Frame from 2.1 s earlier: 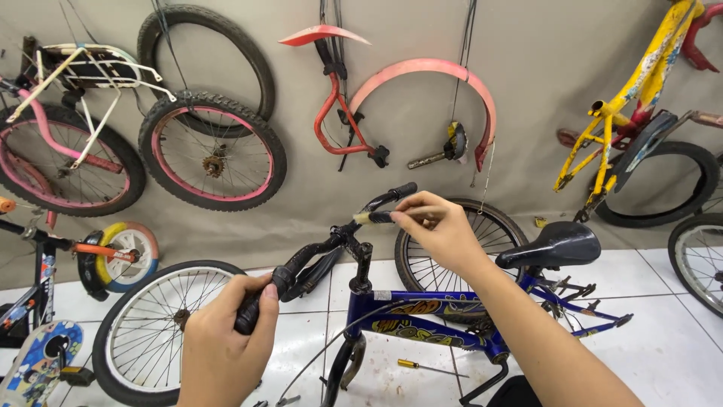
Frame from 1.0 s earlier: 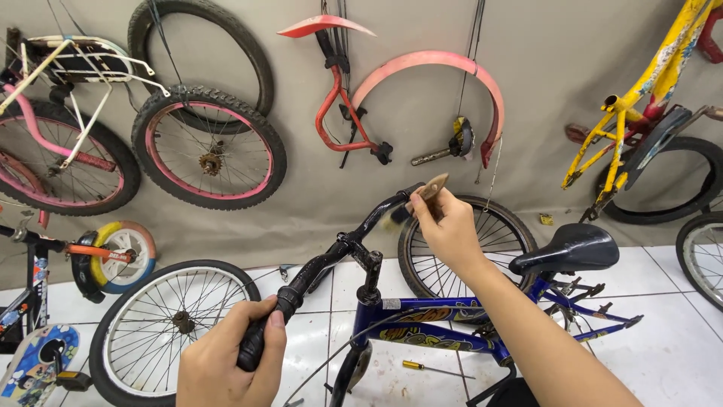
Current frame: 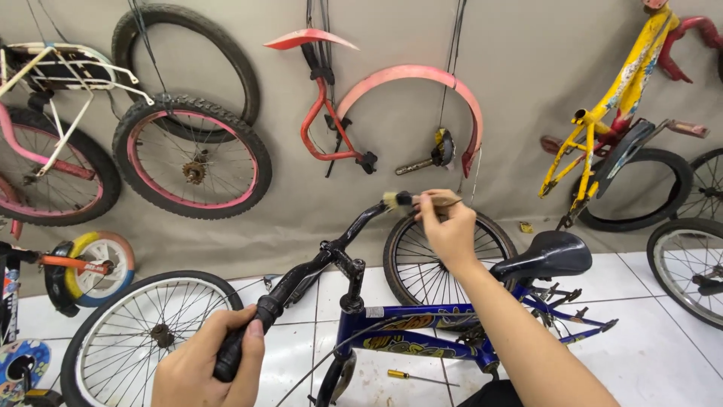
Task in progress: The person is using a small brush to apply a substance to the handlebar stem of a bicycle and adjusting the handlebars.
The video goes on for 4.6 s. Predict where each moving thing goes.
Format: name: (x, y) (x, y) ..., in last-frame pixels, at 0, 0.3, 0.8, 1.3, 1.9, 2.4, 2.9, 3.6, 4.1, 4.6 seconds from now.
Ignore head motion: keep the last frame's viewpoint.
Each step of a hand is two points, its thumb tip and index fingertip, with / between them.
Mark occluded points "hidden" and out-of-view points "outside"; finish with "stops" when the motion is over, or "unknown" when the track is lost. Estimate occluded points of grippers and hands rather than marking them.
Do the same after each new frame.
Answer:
small wooden-handled paintbrush: (418, 200) (395, 213) (363, 237) (373, 234) (377, 229) (370, 236) (345, 259) (347, 270) (348, 274) (345, 264)
black bicycle handlebar: (333, 250) (333, 249) (332, 248) (333, 250) (334, 253) (332, 257) (315, 258) (313, 265) (320, 260) (321, 261)
left hand: (254, 327)/(257, 320) (252, 323)/(257, 318) (255, 321)/(259, 315) (255, 321)/(260, 320) (254, 320)/(258, 315) (255, 324)/(262, 315) (258, 316)/(258, 315) stops
right hand: (421, 199)/(419, 197) (400, 211)/(395, 214) (365, 245)/(359, 238) (375, 240)/(370, 234) (385, 225)/(374, 228) (377, 232)/(367, 235) (354, 260)/(338, 255) (356, 269)/(345, 264) (364, 266)/(349, 270) (368, 248)/(351, 258)

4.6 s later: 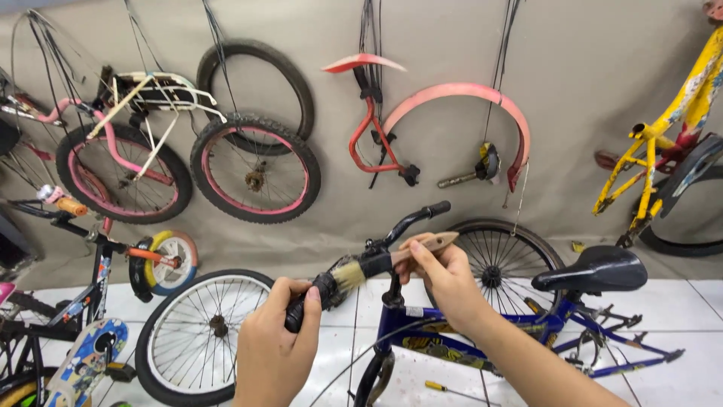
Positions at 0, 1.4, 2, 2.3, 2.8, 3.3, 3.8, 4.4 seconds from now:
small wooden-handled paintbrush: (392, 259) (418, 243) (421, 233) (458, 212) (461, 213) (459, 216) (447, 217) (446, 218)
right hand: (414, 245)/(397, 254) (428, 233)/(421, 240) (433, 225)/(424, 234) (460, 213)/(455, 213) (467, 211)/(462, 211) (467, 215)/(460, 214) (452, 220)/(445, 214) (448, 225)/(443, 214)

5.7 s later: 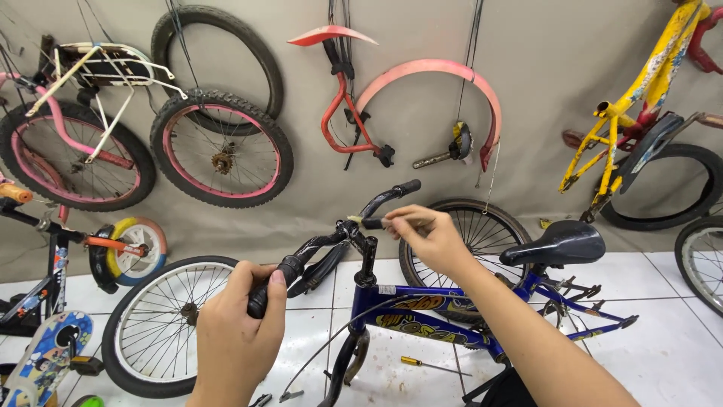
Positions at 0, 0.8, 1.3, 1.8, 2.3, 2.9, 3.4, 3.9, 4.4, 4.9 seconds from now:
small wooden-handled paintbrush: (386, 224) (397, 218) (406, 210) (381, 222) (400, 211) (395, 215) (405, 206) (388, 220) (388, 221) (405, 208)
left hand: (276, 279)/(276, 284) (258, 245)/(256, 262) (233, 241)/(233, 259) (226, 230)/(239, 249) (225, 229)/(242, 239) (226, 235)/(240, 241) stops
right hand: (394, 221)/(383, 224) (410, 207)/(396, 217) (413, 200)/(405, 212) (386, 210)/(381, 219) (406, 205)/(400, 209) (406, 201)/(396, 213) (415, 197)/(406, 202) (399, 210)/(387, 216) (398, 213)/(392, 220) (411, 202)/(402, 206)

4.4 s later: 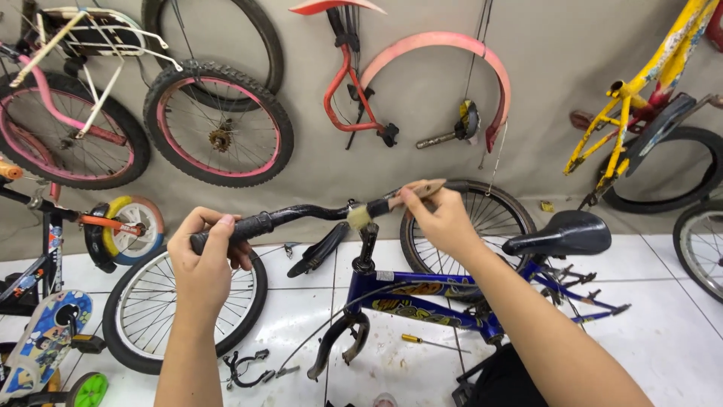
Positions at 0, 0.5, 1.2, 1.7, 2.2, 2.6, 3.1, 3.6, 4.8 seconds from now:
small wooden-handled paintbrush: (394, 201) (413, 188) (415, 196) (444, 176) (450, 181) (453, 179) (449, 185) (417, 196) (440, 193)
right hand: (405, 193)/(399, 200) (419, 181)/(410, 186) (423, 183)/(413, 195) (448, 167)/(444, 171) (448, 174)/(446, 179) (455, 172)/(450, 178) (446, 180)/(447, 191) (421, 194)/(412, 198) (439, 188)/(434, 199)

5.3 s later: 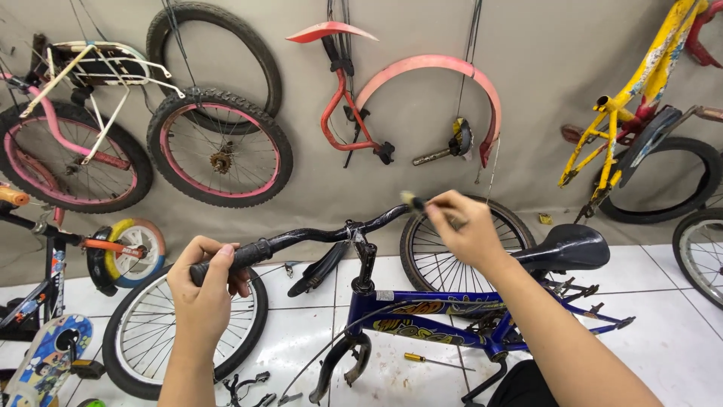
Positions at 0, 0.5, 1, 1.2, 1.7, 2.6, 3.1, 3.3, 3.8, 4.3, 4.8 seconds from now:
small wooden-handled paintbrush: (432, 211) (421, 211) (419, 209) (416, 211) (414, 211) (420, 208) (450, 196) (428, 210) (458, 195) (442, 201) (422, 213)
right hand: (428, 210)/(426, 209) (429, 200)/(418, 208) (427, 201)/(417, 207) (425, 204)/(415, 210) (424, 205)/(414, 207) (427, 203)/(420, 207) (455, 193)/(449, 196) (431, 210)/(423, 211) (462, 188)/(459, 193) (445, 199)/(439, 200) (427, 207)/(419, 213)

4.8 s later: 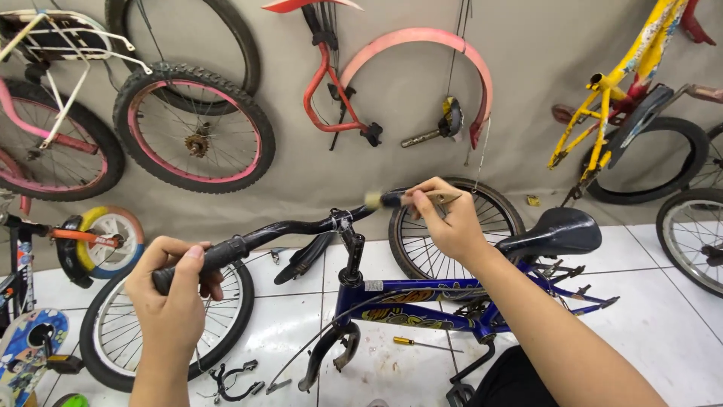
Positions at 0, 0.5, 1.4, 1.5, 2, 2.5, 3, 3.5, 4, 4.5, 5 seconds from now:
small wooden-handled paintbrush: (410, 200) (438, 185) (395, 202) (402, 191) (394, 202) (405, 196) (406, 195) (389, 260) (393, 278) (388, 273) (378, 278)
black bicycle handlebar: (339, 220) (337, 219) (331, 218) (332, 218) (331, 217) (336, 221) (334, 218) (328, 211) (329, 217) (336, 215) (338, 214)
left hand: (196, 249)/(207, 262) (193, 246)/(208, 241) (207, 252)/(225, 256) (207, 252)/(225, 256) (209, 252)/(226, 258) (202, 257)/(220, 264) (203, 249)/(223, 257) (217, 228)/(231, 236) (215, 244)/(229, 250) (210, 243)/(222, 255) (207, 243)/(221, 255)
right hand: (416, 194)/(408, 200) (439, 178)/(435, 185) (401, 198)/(392, 201) (411, 189)/(405, 189) (401, 198)/(392, 201) (415, 193)/(405, 196) (409, 201)/(403, 196) (397, 272)/(388, 268) (388, 288)/(387, 284) (388, 283)/(382, 276) (377, 286)/(373, 282)

